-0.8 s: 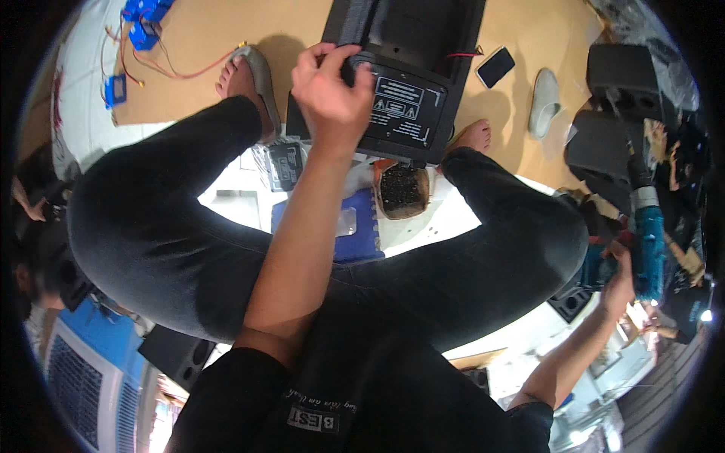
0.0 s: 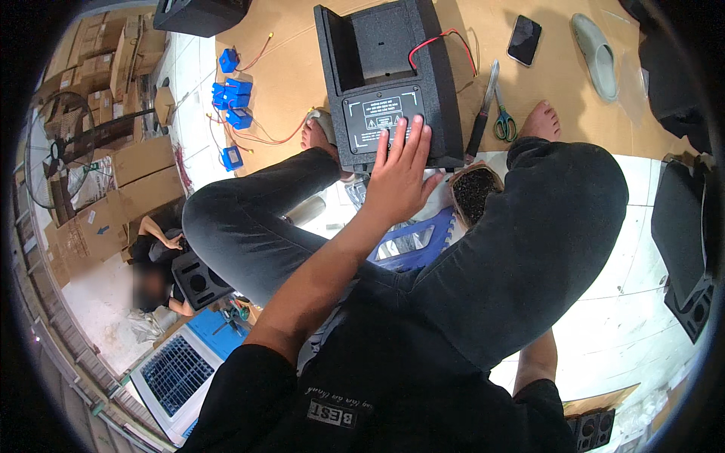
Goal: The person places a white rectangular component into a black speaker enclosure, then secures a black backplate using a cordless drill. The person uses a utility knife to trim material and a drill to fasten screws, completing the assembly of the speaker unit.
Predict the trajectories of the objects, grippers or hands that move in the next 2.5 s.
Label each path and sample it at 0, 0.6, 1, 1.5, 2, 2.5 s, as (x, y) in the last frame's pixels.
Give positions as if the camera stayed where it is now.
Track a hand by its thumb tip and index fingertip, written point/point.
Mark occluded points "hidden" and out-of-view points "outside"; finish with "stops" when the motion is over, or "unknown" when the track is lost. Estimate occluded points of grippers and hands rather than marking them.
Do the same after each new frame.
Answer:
left hand: (439, 177)/(424, 128) (425, 144)/(391, 101) (407, 99)/(386, 69) (431, 97)/(419, 82) (354, 41)/(326, 35) (352, 42)/(344, 36)
right hand: (544, 106)/(550, 107) (603, 245)/(604, 235) (596, 214)/(614, 163) (448, 130)/(451, 109) (426, 117)/(461, 115) (465, 111)/(446, 143)

